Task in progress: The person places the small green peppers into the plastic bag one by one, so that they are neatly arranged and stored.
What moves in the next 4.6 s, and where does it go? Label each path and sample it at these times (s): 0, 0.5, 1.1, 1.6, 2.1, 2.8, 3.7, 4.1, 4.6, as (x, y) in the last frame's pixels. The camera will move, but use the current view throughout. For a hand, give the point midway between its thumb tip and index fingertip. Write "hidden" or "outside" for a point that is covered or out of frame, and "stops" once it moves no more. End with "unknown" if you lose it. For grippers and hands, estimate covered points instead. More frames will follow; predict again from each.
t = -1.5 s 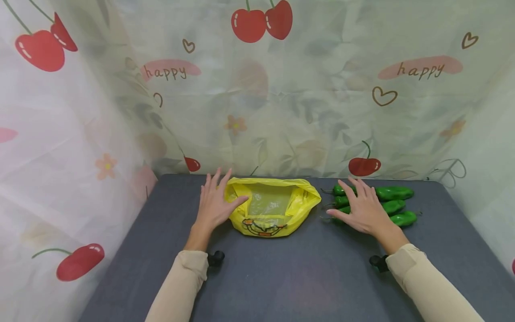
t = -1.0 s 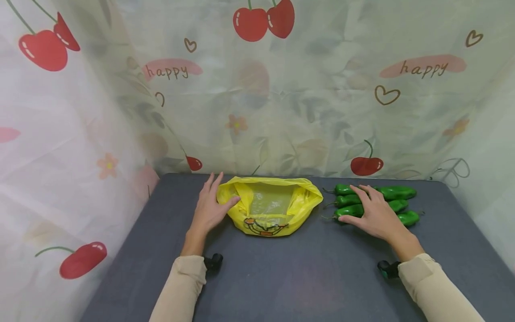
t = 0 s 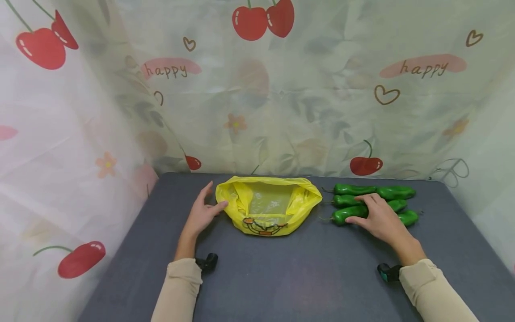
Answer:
small green pepper: (354, 214) (353, 215) (350, 215) (350, 214) (344, 204) (332, 194) (308, 184) (301, 180) (292, 174)
right hand: (347, 208) (344, 212) (345, 214) (345, 214) (340, 204) (330, 193) (308, 183) (301, 179) (292, 173)

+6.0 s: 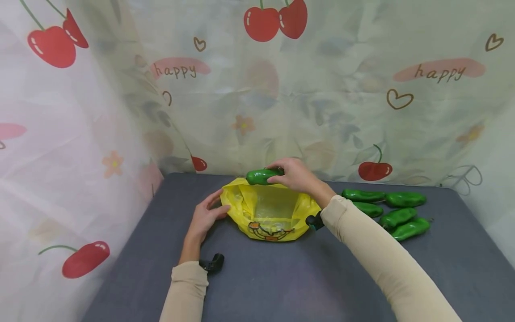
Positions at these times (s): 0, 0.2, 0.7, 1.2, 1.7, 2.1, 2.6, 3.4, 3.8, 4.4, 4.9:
small green pepper: (266, 176) (265, 177) (259, 182) (255, 185) (266, 206) stops
right hand: (266, 175) (264, 175) (259, 181) (255, 184) (254, 184) (254, 183) (252, 179) unknown

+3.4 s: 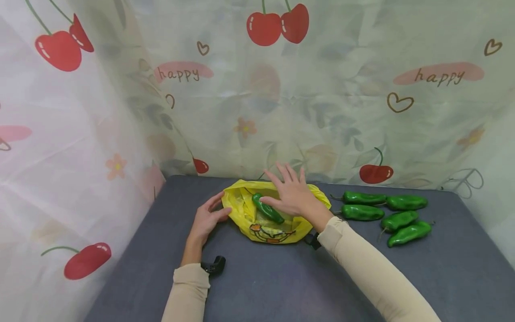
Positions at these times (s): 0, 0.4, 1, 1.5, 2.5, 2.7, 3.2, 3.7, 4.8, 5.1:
small green pepper: (362, 212) (362, 212) (362, 212) (362, 212) (362, 212) (362, 212) (362, 212) (361, 213) (358, 206) (360, 200)

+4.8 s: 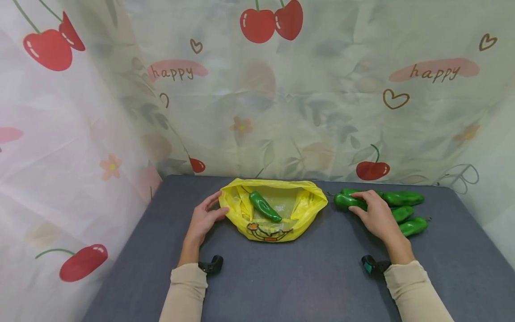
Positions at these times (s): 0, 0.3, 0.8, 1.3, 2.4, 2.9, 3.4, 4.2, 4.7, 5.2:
small green pepper: (355, 203) (357, 198) (353, 191) (339, 186) (307, 187) (294, 189) (282, 197) (264, 209) (267, 210) (265, 205)
right hand: (347, 201) (349, 196) (345, 189) (332, 184) (302, 185) (290, 188) (278, 192) (259, 205) (262, 206) (260, 203)

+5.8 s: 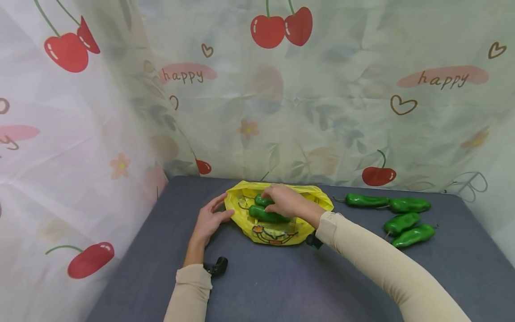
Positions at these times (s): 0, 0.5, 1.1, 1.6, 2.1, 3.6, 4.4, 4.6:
right hand: (262, 203) (259, 194) (263, 190) unknown

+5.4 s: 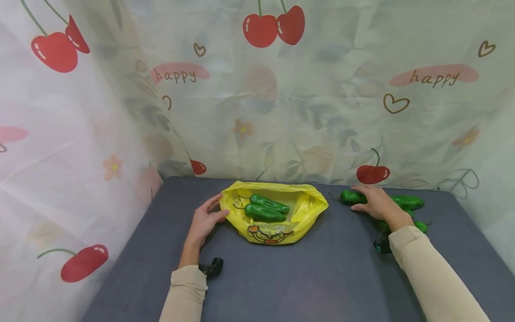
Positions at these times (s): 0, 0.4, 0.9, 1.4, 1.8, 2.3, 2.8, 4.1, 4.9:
small green pepper: (361, 198) (362, 197) (362, 194) (360, 190) (354, 186) (347, 182) (334, 181) (288, 193) (268, 204)
right hand: (348, 196) (347, 196) (348, 193) (346, 190) (343, 186) (337, 182) (326, 180) (285, 194) (266, 202)

